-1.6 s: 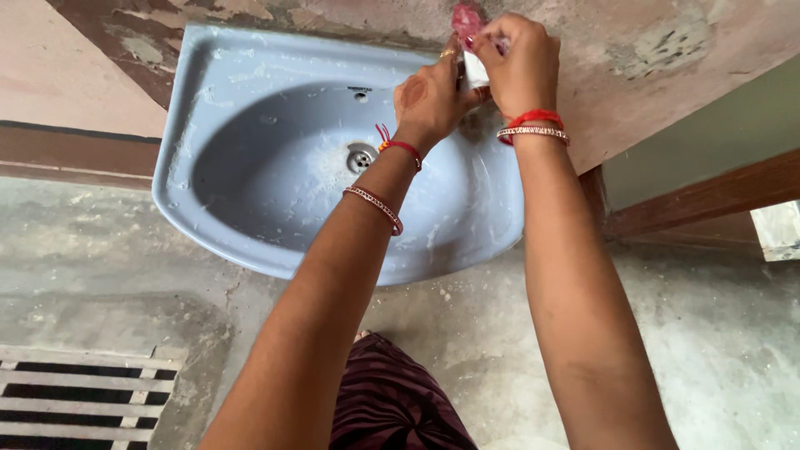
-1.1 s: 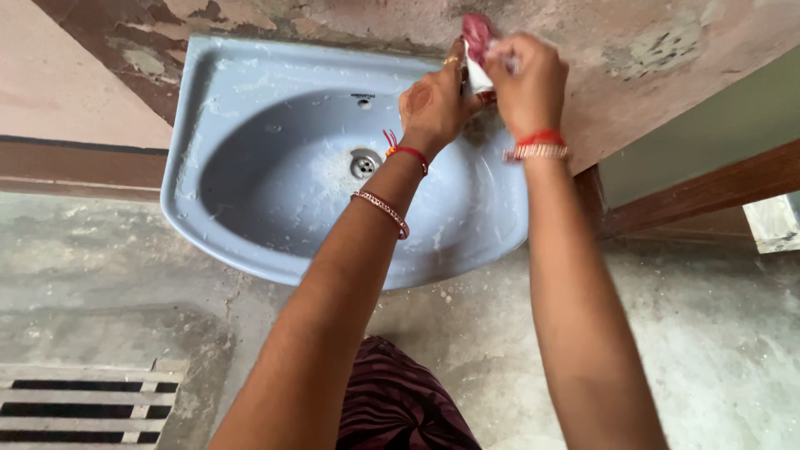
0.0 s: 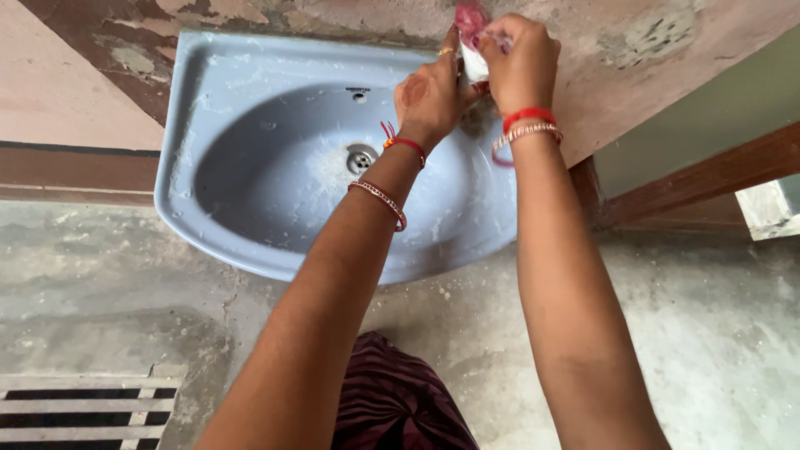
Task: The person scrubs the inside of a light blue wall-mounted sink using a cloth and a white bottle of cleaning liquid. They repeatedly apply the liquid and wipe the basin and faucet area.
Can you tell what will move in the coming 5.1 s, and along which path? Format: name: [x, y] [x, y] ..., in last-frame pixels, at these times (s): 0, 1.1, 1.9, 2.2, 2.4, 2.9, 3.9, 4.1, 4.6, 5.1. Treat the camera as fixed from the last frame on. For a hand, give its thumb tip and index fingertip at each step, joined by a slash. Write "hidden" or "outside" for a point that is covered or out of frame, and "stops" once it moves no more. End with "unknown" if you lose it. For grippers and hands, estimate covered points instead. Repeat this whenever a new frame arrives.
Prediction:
dark pink scrub pad: [471, 24] [504, 46] [481, 67] [469, 114] [479, 112] [495, 162] [416, 191] [425, 179] stops
pink and yellow-green rag: hidden hidden [417, 77] [405, 88] [430, 93] [428, 119] [414, 147] [425, 126] [459, 57] [472, 128]
left hand: [481, 91]/[452, 28] [489, 95]/[458, 23] [421, 101]/[417, 69] [408, 97]/[408, 83] [434, 95]/[425, 88] [434, 103]/[438, 101] [437, 174]/[439, 163] [434, 158]/[427, 149] [462, 66]/[460, 61] [463, 61]/[463, 70]
right hand: [484, 46]/[491, 44] [498, 53]/[502, 49] [449, 100]/[452, 79] [466, 130]/[467, 102] [468, 127]/[480, 106] [470, 136]/[466, 113] [485, 64]/[494, 35] [482, 62]/[490, 31] [485, 56]/[492, 26] [486, 54]/[493, 25]

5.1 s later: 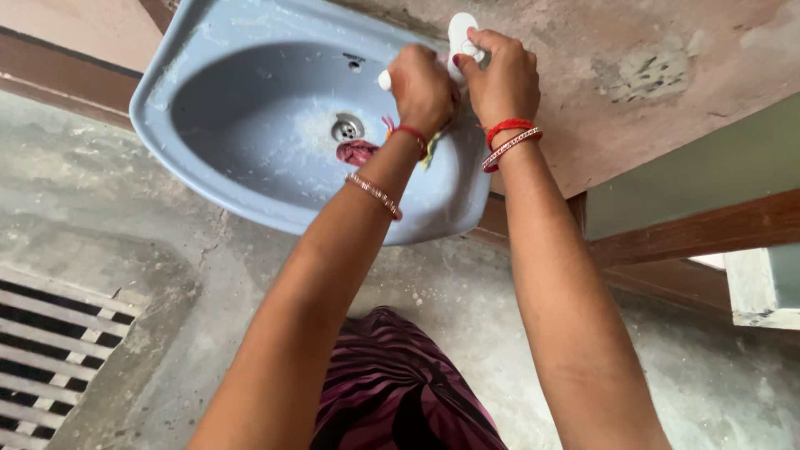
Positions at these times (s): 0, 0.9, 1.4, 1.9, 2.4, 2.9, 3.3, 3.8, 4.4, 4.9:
pink and yellow-green rag: [438, 131] [440, 117] [439, 110] [455, 79] [453, 80] [441, 114] [449, 124] [435, 128] [436, 137] [434, 131]
left hand: [440, 63]/[440, 73] [435, 43]/[434, 42] [435, 45]/[436, 47] [446, 63]/[445, 67] [442, 66]/[447, 69] [428, 110]/[433, 106] [421, 95]/[422, 75] [404, 99]/[418, 88] [396, 104]/[410, 96] [396, 106]/[404, 93]
right hand: [458, 60]/[471, 33] [463, 59]/[475, 32] [463, 55]/[476, 30] [464, 56]/[477, 30] [466, 62]/[478, 32] [447, 126]/[450, 122] [471, 110]/[474, 102] [443, 138]/[443, 120] [451, 138]/[451, 126] [452, 134]/[449, 120]

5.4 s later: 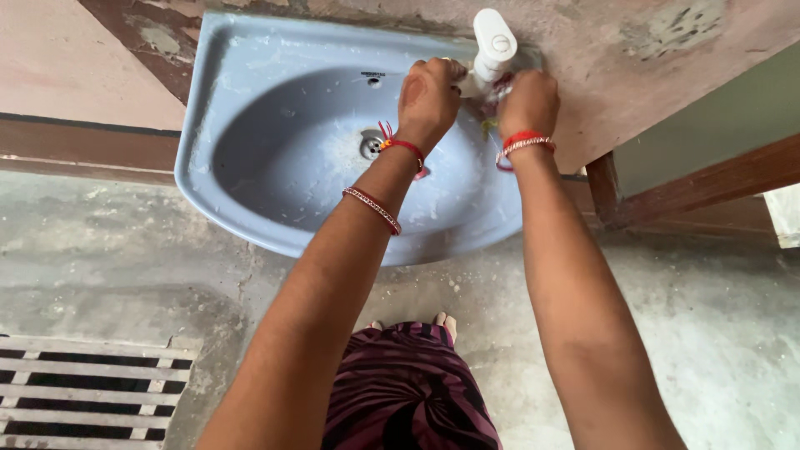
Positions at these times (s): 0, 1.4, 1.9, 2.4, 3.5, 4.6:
pink and yellow-green rag: [495, 98] [481, 108] [483, 123] [465, 113] [451, 88] hidden
left hand: [451, 89]/[455, 73] [451, 100]/[459, 81] [455, 107]/[463, 82] [453, 127]/[455, 106] [443, 79]/[447, 74] [454, 69]/[455, 72]
right hand: [513, 98]/[507, 92] [503, 93]/[504, 87] [501, 105]/[498, 103] [468, 118]/[464, 105] [451, 123]/[454, 85] [462, 135]/[466, 97]

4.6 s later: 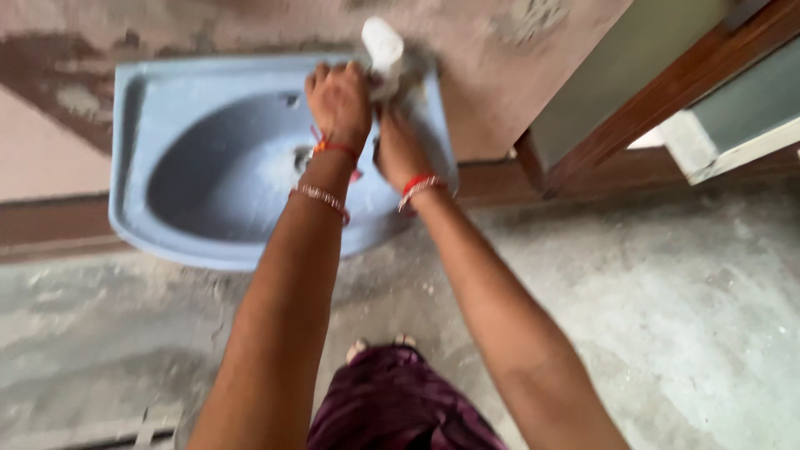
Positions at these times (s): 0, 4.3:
right hand: [384, 136]/[377, 101] [393, 98]/[369, 61]

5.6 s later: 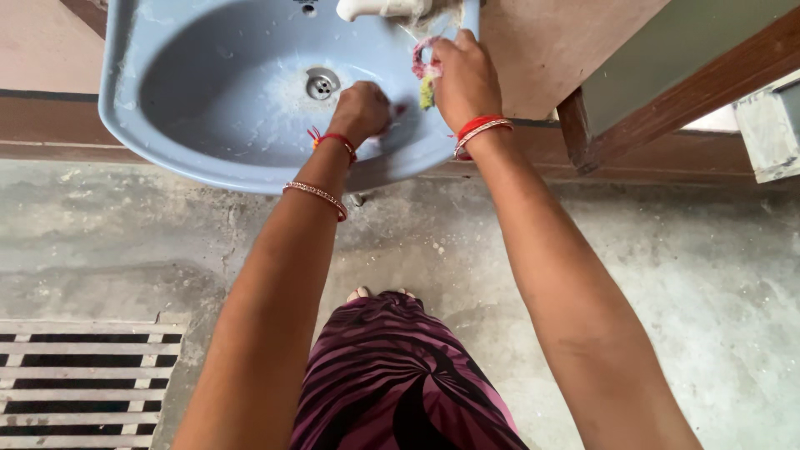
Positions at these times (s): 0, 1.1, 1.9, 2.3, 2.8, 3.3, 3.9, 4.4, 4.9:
dark pink scrub pad: [392, 114] [447, 26] outside outside [460, 3] outside outside [453, 24] [448, 9]
pink and yellow-green rag: [426, 71] [455, 34] [459, 16] [460, 24] [463, 26] [468, 16] [469, 2] outside outside
left hand: [389, 105]/[382, 102] [421, 32]/[406, 3] [441, 49]/[432, 26] [450, 62]/[440, 30] [455, 64]/[446, 52] [422, 39]/[424, 27] [418, 17]/outside outside outside
right hand: [443, 65]/[437, 53] [452, 43]/[456, 29] [472, 16]/[463, 2] [478, 27]/[466, 9] [479, 25]/[468, 7] [485, 12]/outside [474, 9]/[473, 4] outside outside

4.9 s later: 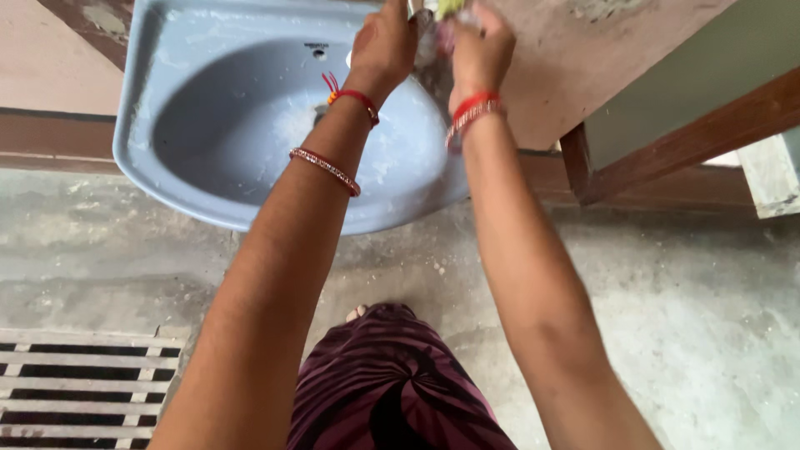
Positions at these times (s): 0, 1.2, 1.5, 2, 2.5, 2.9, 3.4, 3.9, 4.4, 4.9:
dark pink scrub pad: [446, 36] hidden hidden hidden hidden hidden hidden [450, 56] [462, 30] [441, 29]
pink and yellow-green rag: [451, 13] [436, 2] [430, 3] outside outside outside [446, 53] [457, 77] [472, 50] [469, 45]
left hand: [419, 18]/[406, 8] [406, 22]/[406, 8] [412, 33]/[415, 4] [413, 37]/[415, 16] [416, 40]/[415, 22] [416, 42]/[414, 23] [420, 51]/[411, 13] [416, 69]/[407, 23] [459, 99]/[458, 67] [457, 67]/[446, 42]
right hand: [456, 18]/[456, 7] [453, 10]/outside [447, 2]/outside outside outside outside [457, 57]/[450, 46] [459, 90]/[446, 75] [484, 58]/[484, 36] [476, 49]/[479, 30]

